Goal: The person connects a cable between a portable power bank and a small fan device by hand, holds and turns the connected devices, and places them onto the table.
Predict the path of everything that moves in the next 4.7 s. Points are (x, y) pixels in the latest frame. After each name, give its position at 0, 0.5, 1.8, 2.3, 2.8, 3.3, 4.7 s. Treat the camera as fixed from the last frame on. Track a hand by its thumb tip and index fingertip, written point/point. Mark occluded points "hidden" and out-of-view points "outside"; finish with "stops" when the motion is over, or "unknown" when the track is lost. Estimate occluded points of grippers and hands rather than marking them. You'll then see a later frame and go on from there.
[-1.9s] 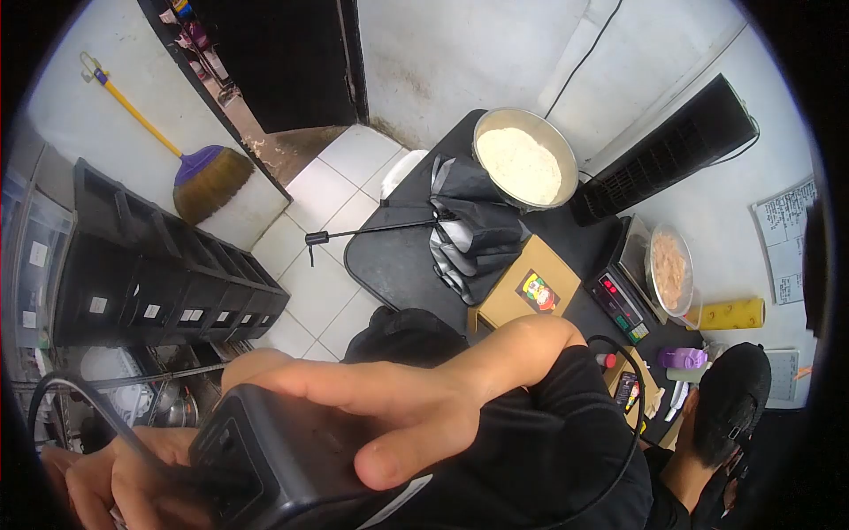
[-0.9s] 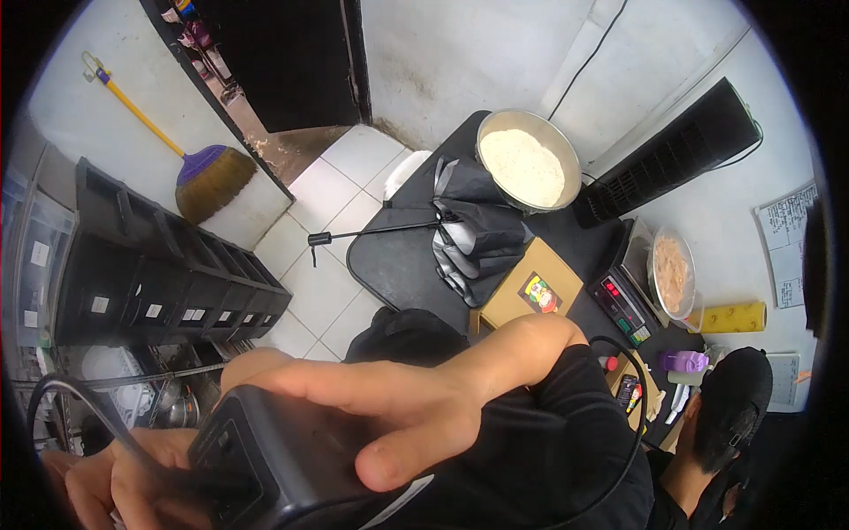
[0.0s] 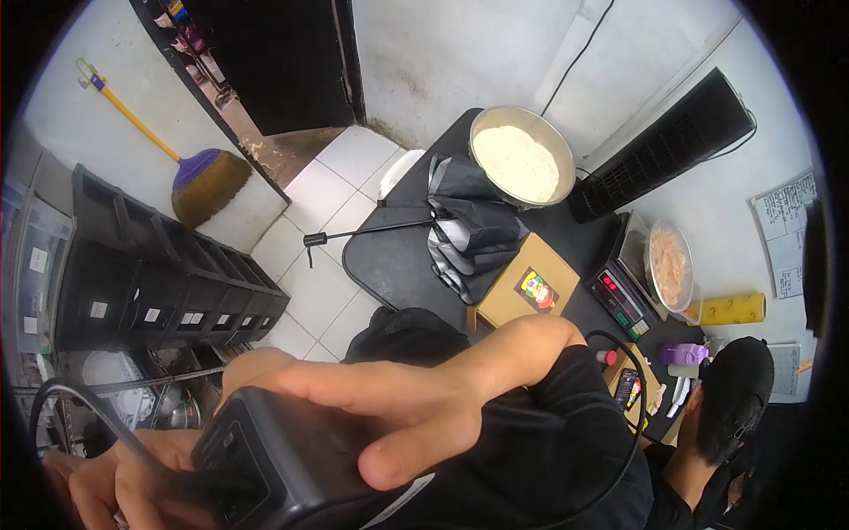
dark gray power bank with display: (299, 462) (305, 475) (301, 483) (304, 485) (308, 483) (305, 480) (313, 476)
right hand: (385, 485)/(239, 401) (388, 493)/(245, 417) (387, 509)/(240, 418) (389, 512)/(241, 417) (395, 513)/(242, 424) (396, 507)/(241, 417) (402, 503)/(248, 421)

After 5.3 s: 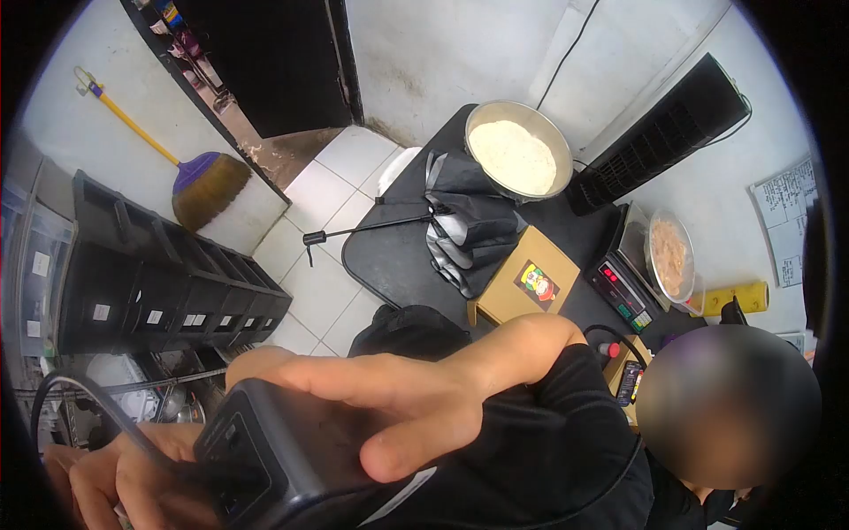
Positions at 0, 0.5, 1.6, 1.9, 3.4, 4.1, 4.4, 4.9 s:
dark gray power bank with display: (300, 454) (304, 463) (303, 471) (304, 469) (355, 417) (356, 439) (350, 447) (354, 459)
small black fan device with vent grille: hidden hidden hidden hidden outside (292, 521) (284, 524) hidden
left hand: (98, 514)/(97, 514) (105, 523)/(114, 528) unknown
right hand: (387, 482)/(241, 399) (393, 493)/(244, 402) (383, 488)/(235, 420) (388, 484)/(241, 422) (438, 386)/(299, 364) (424, 405)/(287, 378) (412, 417)/(288, 400) (420, 438)/(290, 416)

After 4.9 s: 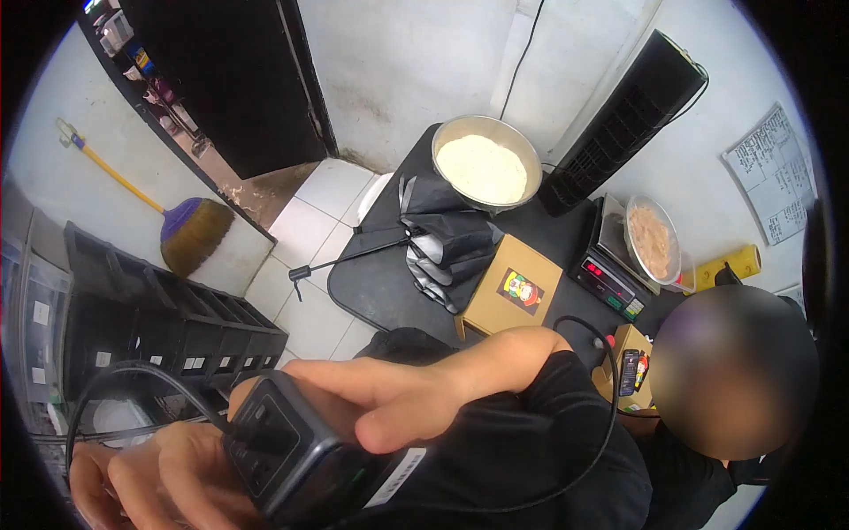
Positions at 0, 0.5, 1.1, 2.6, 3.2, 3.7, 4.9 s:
left hand: outside/(112, 516) outside/(115, 522) outside/(124, 528) stops

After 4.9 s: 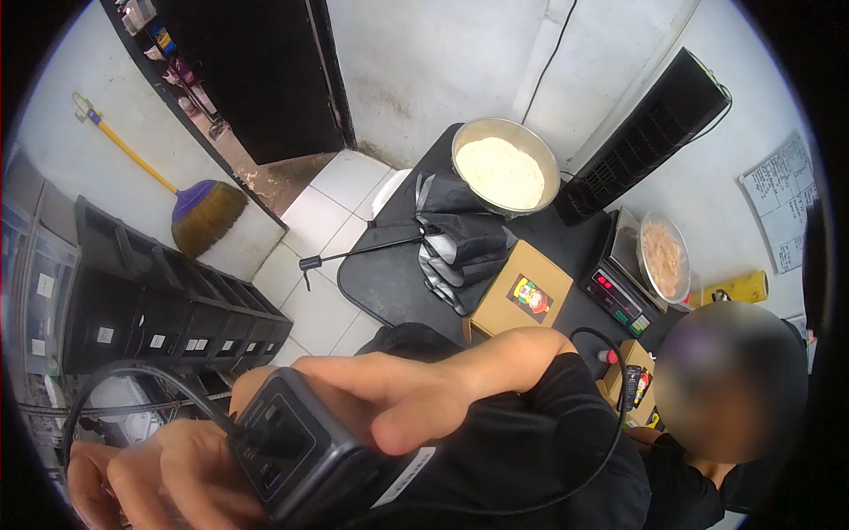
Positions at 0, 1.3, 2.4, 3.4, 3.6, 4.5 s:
dark gray power bank with display: (322, 448) (335, 440) (337, 461) (351, 446) (358, 446) (364, 451)
left hand: outside/(117, 513) outside/(113, 504) outside/(118, 520) outside/(134, 517) outside/(133, 513) outside/(129, 507)
right hand: (372, 430)/(274, 410) (391, 418)/(288, 408) (395, 443)/(291, 427) (405, 425)/(307, 411) (418, 430)/(312, 416) (426, 428)/(317, 422)

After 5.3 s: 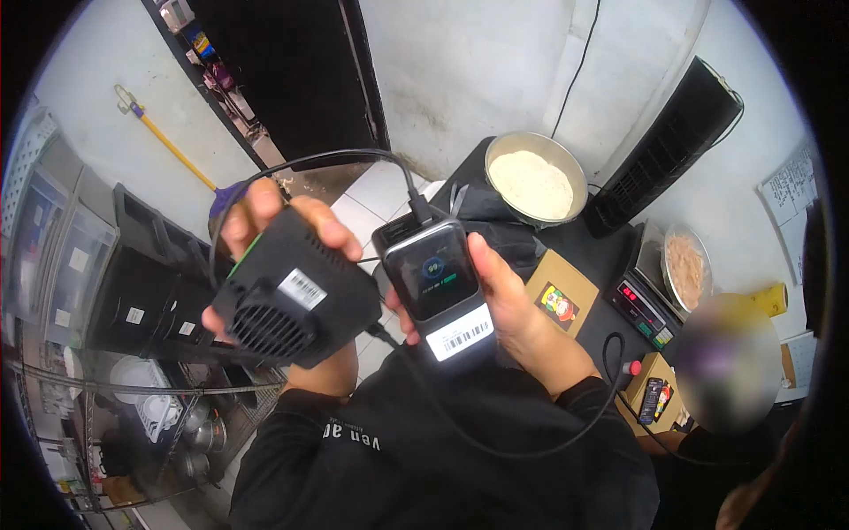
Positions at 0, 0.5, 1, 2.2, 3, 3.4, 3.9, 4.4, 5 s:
dark gray power bank with display: (436, 289) (456, 271) (446, 293) (474, 334) (465, 331) (458, 300) (465, 290) (454, 296) (450, 301)
small black fan device with vent grille: (297, 291) (325, 263) (301, 297) (331, 376) (324, 384) (327, 336) (330, 307) (316, 317) (312, 322)
left hand: (207, 334)/(243, 222) (230, 279)/(292, 194) (208, 333)/(253, 218) (276, 442)/(236, 292) (276, 456)/(253, 318) (239, 387)/(272, 247) (225, 341)/(279, 201) (218, 352)/(269, 225) (214, 358)/(264, 232)
right hand: (481, 231)/(396, 257) (493, 216)/(415, 242) (499, 239)/(406, 257) (533, 318)/(424, 293) (545, 324)/(409, 286) (519, 267)/(413, 264) (525, 249)/(425, 254) (512, 255)/(415, 260) (505, 260)/(412, 262)

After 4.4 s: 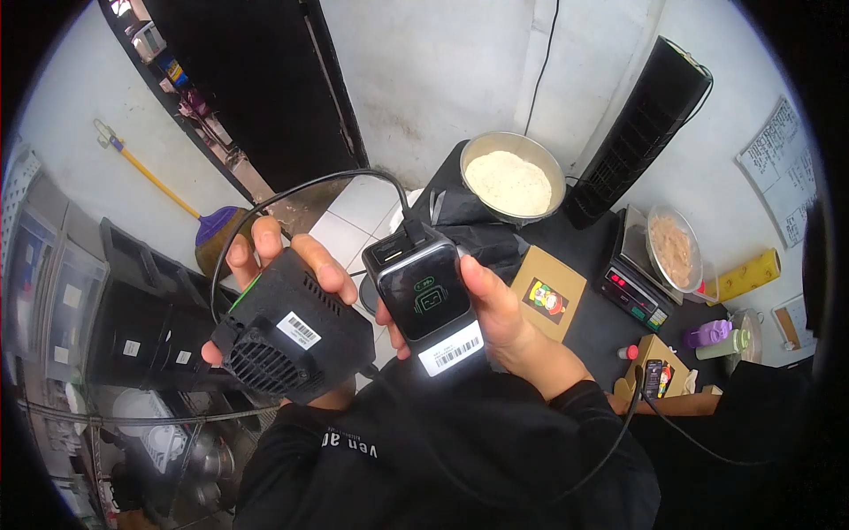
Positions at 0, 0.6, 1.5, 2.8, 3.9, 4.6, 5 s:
dark gray power bank with display: (426, 299) (422, 305) hidden (419, 295) (427, 299) (420, 305) (403, 345)
small black fan device with vent grille: (293, 330) (290, 335) (287, 331) (286, 323) (287, 327) (284, 340) (262, 419)
left hand: (208, 370)/(242, 248) (205, 376)/(239, 255) (201, 371)/(226, 241) (211, 378)/(242, 248) (206, 387)/(246, 248) (211, 386)/(234, 260) (204, 457)/(170, 324)

